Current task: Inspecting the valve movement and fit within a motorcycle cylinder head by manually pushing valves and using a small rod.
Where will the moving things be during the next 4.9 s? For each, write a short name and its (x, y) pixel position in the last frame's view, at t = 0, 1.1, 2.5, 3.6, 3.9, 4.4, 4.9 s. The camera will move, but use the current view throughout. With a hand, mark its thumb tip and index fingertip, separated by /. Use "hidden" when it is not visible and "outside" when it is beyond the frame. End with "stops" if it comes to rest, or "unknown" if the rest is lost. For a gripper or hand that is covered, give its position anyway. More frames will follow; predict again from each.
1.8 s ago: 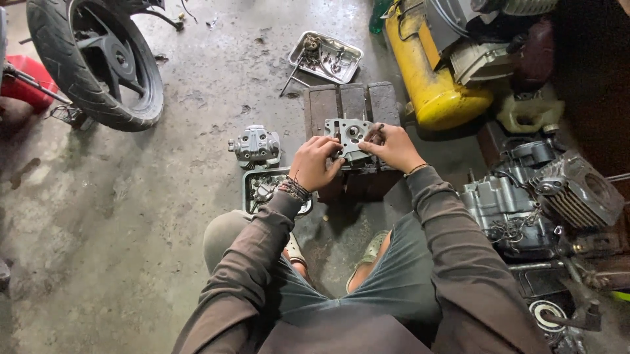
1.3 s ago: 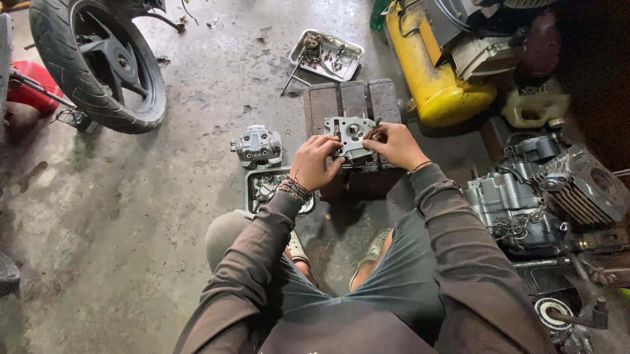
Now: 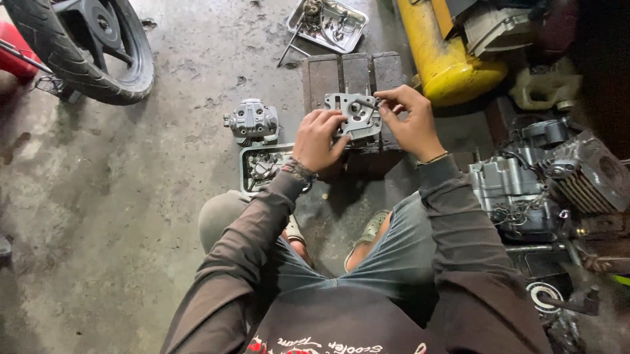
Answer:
dark metal T-handle rod: (366, 102) (375, 110) (385, 96) (399, 94) (376, 96) (358, 113) (359, 109)
left hand: (349, 135)/(347, 118) (369, 123)/(368, 119) (354, 143)/(342, 87) (352, 147)/(335, 90) stops
right hand: (380, 107)/(374, 92) (383, 111)/(383, 94) (372, 103)/(372, 105) (383, 101)/(377, 98) (366, 105)/(359, 102) (355, 122)/(356, 117) (355, 120)/(360, 93)

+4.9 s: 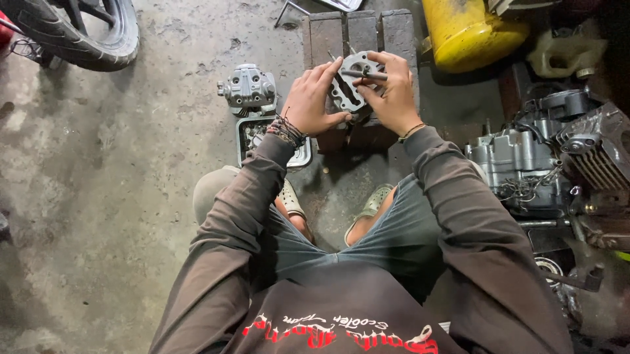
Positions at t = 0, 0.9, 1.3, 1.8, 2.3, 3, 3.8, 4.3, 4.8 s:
right hand: (359, 88)/(366, 55) (354, 94)/(356, 81) (359, 92)/(357, 87) (360, 88)/(352, 81) (360, 93)/(355, 84) stops

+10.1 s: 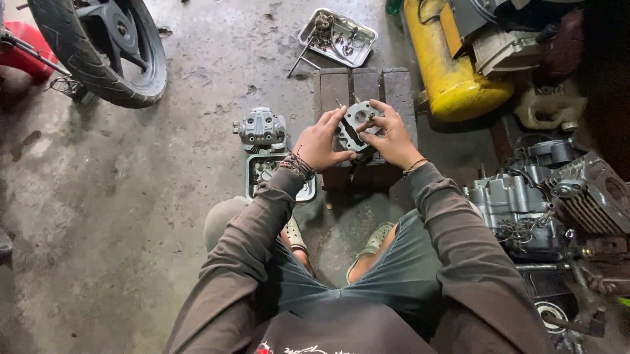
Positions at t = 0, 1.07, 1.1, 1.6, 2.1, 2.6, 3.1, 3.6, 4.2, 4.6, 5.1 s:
left hand: (354, 156)/(346, 106) (351, 149)/(349, 95) (351, 149)/(350, 95) (354, 153)/(346, 99) (355, 154)/(349, 108) (362, 140)/(349, 103) (366, 143)/(361, 111) (358, 134)/(346, 99) (360, 135)/(350, 103) (357, 131)/(341, 94) (353, 127)/(342, 96)
right hand: (361, 135)/(358, 127) (361, 129)/(358, 125) (361, 129)/(357, 125) (359, 131)/(362, 122) (364, 130)/(364, 124) (382, 121)/(379, 109) (374, 125)/(377, 90) (392, 118)/(390, 99) (384, 119)/(379, 111) (385, 115)/(405, 80) (385, 123)/(392, 103)

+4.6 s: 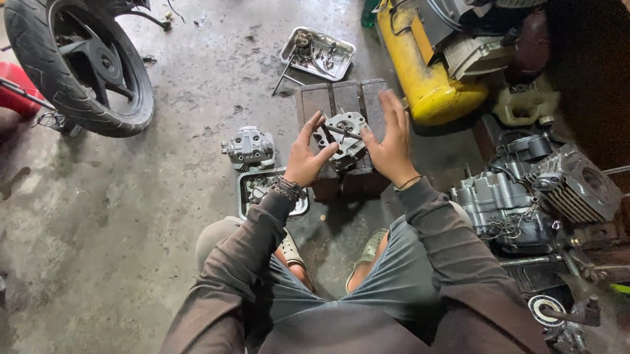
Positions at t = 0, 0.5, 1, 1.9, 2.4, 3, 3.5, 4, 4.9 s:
left hand: (339, 144)/(320, 110) (334, 141)/(321, 112) (339, 147)/(327, 116) (337, 143)/(326, 116) (338, 143)/(328, 117) (336, 140)/(325, 114) (335, 139)/(324, 114) (333, 138)/(324, 115) (331, 140)/(318, 144)
right hand: (364, 128)/(379, 93) (365, 135)/(370, 115) (356, 139)/(354, 132) (366, 130)/(367, 114) (365, 131)/(365, 116) (364, 134)/(386, 100) (365, 133)/(378, 105) (370, 130)/(383, 102) (380, 125)/(386, 112)

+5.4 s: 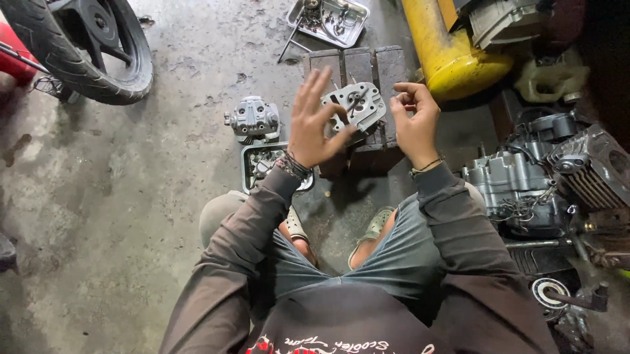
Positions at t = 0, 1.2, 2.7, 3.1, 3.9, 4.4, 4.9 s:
left hand: (360, 123)/(346, 116) (353, 123)/(345, 100) (347, 122)/(342, 100) (349, 123)/(340, 90) (350, 126)/(340, 92) (349, 124)/(338, 87) (348, 127)/(340, 92)
right hand: (393, 97)/(396, 87) (377, 106)/(376, 98) (372, 105)/(374, 97) (377, 105)/(388, 80) (379, 102)/(382, 110) (383, 101)/(397, 74) (382, 104)/(398, 72)

